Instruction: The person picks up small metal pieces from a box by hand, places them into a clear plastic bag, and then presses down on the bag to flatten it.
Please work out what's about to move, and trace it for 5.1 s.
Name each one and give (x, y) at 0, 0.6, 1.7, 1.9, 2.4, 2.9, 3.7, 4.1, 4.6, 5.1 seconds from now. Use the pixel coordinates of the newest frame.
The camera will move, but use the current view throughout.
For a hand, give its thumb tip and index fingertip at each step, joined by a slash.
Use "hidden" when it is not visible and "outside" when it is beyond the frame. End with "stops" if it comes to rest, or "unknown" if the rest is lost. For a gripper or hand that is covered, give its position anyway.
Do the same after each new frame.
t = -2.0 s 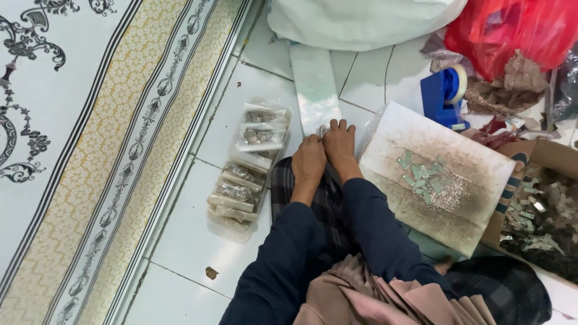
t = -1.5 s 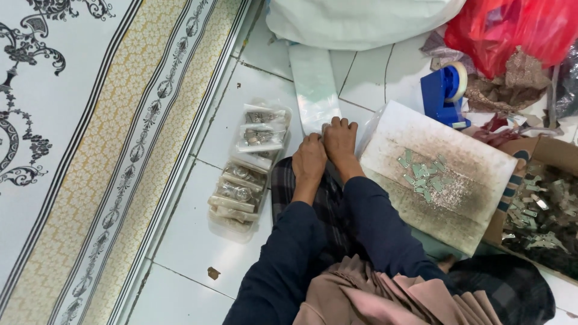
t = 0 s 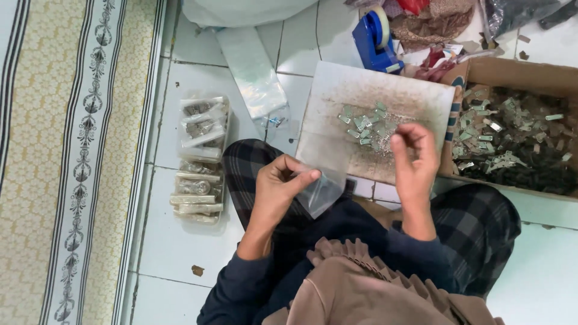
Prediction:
small clear plastic bag: (319, 179) (323, 190) (325, 178) (325, 177) (337, 158) (322, 186) (339, 163) (334, 143) (339, 134) (340, 135)
small flat metal piece: hidden hidden hidden hidden hidden hidden (353, 111) (357, 126) hidden hidden
left hand: (319, 174)/(307, 175) (334, 185)/(327, 156) (321, 168)/(318, 159) (319, 161)/(316, 156) (331, 139)/(329, 139) (309, 164)/(311, 152) (327, 143)/(323, 130) (330, 114)/(327, 116) (323, 109)/(326, 107) (331, 114)/(329, 114)
right hand: (393, 135)/(400, 126) (336, 192)/(346, 195) (337, 119)/(331, 114) (335, 118)/(334, 115) (357, 143)/(358, 137) (357, 114)/(357, 109) (358, 112)/(361, 107) (361, 123)/(368, 120) (377, 104)/(379, 98) (353, 128)/(352, 118)

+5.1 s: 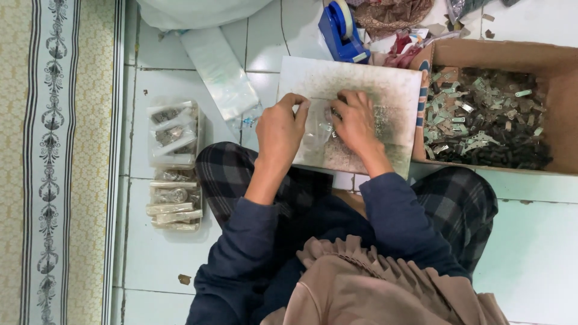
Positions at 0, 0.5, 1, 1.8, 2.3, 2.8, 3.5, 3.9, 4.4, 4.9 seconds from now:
small clear plastic bag: (314, 125) (315, 125) (317, 130) (318, 123) (327, 124) (314, 132) (323, 121) (315, 124) (305, 128) (319, 132)
small flat metal piece: hidden (354, 101) (312, 141) hidden hidden hidden hidden hidden hidden hidden
left hand: (303, 104)/(301, 104) (300, 102)/(301, 102) (301, 107)/(303, 107) (306, 107)/(305, 107) (312, 106)/(311, 104) (297, 105)/(299, 103) (311, 105)/(309, 104) (301, 100)/(302, 103) (293, 92)/(296, 93) (299, 100)/(303, 96)
right hand: (331, 117)/(330, 106) (360, 99)/(362, 95) (362, 95)/(359, 89) (354, 107)/(359, 105) (362, 114)/(363, 113) (367, 97)/(366, 91) (357, 99)/(360, 96) (355, 104)/(354, 98) (368, 119)/(367, 110) (372, 117)/(374, 114)

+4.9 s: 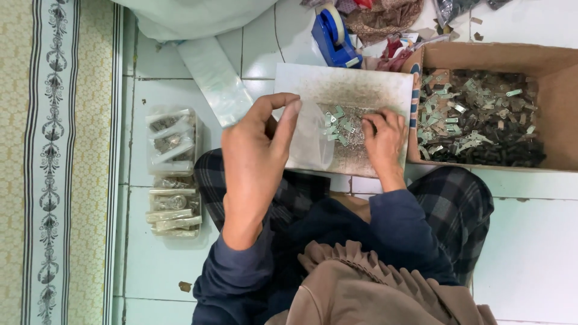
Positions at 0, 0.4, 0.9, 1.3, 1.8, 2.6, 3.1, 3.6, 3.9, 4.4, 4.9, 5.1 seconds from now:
small clear plastic bag: (310, 135) (320, 129) (309, 128) (314, 122) (317, 140) (306, 140) (314, 122) (306, 121) (314, 119) (305, 109) (307, 111) (313, 117)
left hand: (289, 105)/(293, 102) (303, 108)/(302, 108) (290, 99)/(292, 100) (300, 98)/(299, 100) (298, 111)/(301, 105) (287, 111)/(291, 110) (296, 102)/(297, 104) (288, 93)/(290, 90) (299, 99)/(299, 100) (287, 86)/(289, 88) (290, 86)/(291, 86) (297, 100)/(298, 101)
right hand: (362, 121)/(364, 118) (366, 120)/(365, 118) (365, 99)/(365, 97) (337, 116)/(337, 110) (353, 122)/(356, 117) (349, 105)/(348, 97) (339, 110)/(342, 102) (350, 108)/(354, 105) (357, 103)/(360, 102) (342, 93)/(342, 88) (330, 121)/(331, 110) (333, 123)/(334, 114)

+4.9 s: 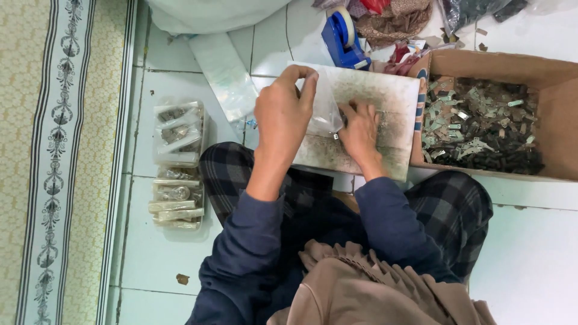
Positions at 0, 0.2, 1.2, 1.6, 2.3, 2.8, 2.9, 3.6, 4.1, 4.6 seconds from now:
small clear plastic bag: (324, 105) (327, 112) (343, 103) (332, 88) (336, 91) (342, 101) (346, 102) (336, 96) (339, 100) (344, 104)
left hand: (310, 78)/(310, 79) (312, 94)/(313, 95) (328, 83)/(327, 85) (317, 57)/(314, 54) (314, 57)/(316, 52) (325, 82)/(325, 83) (328, 83)/(327, 83) (324, 73)/(324, 76) (323, 68)/(326, 68) (326, 78)/(327, 77)
right hand: (338, 120)/(339, 110) (340, 122)/(342, 113) (364, 89)/(363, 86) (373, 87)/(376, 78) (332, 126)/(334, 120) (369, 113)/(372, 108) (370, 103)/(369, 98) (347, 115)/(347, 106) (346, 117)/(347, 112) (345, 114)/(348, 116)

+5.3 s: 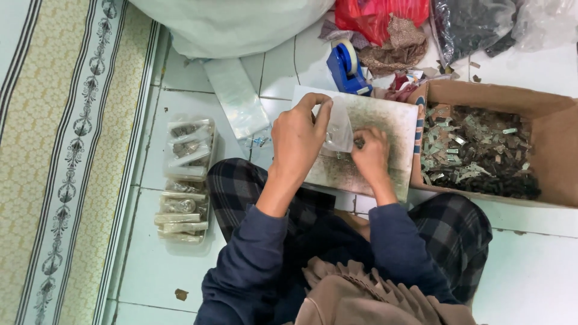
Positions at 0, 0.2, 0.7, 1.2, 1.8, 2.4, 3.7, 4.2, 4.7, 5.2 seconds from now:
small clear plastic bag: (338, 125) (338, 125) (323, 116) (328, 123) (329, 123) (346, 126) (338, 119) (337, 111) (339, 113) (343, 117)
left hand: (324, 103)/(323, 102) (323, 107)/(323, 107) (308, 91)/(307, 88) (314, 104)/(314, 104) (318, 103)/(319, 102) (334, 109)/(332, 109) (323, 102)/(321, 101) (325, 93)/(322, 93) (321, 98)/(321, 99) (328, 98)/(328, 98)
right hand: (346, 141)/(354, 140) (368, 122)/(371, 125) (366, 118)/(368, 112) (331, 144)/(340, 140) (331, 142)/(341, 141) (368, 124)/(371, 124) (349, 133)/(352, 132) (368, 97)/(369, 85) (351, 149)/(350, 142) (363, 145)/(367, 141)

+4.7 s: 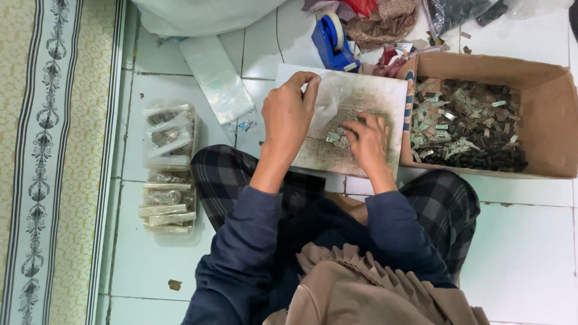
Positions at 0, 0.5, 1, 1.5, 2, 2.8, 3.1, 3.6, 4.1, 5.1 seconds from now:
small clear plastic bag: (331, 96) (336, 99) (336, 95) (331, 93) (338, 97) (333, 82) (327, 88) (329, 100) (335, 89) (331, 100)
left hand: (312, 79)/(312, 80) (318, 79)/(319, 79) (321, 72)/(324, 72) (315, 76)/(315, 77) (321, 84)/(320, 83) (317, 64)/(314, 59) (309, 68)/(311, 65) (313, 84)/(312, 84) (320, 69)/(317, 62) (316, 83)/(318, 82)
right hand: (345, 133)/(344, 125) (357, 128)/(361, 124) (376, 80)/(376, 75) (347, 128)/(360, 123) (367, 121)/(372, 118) (345, 130)/(349, 118) (346, 130)/(351, 124) (380, 108)/(380, 103) (360, 99)/(361, 91) (347, 83)/(348, 79)

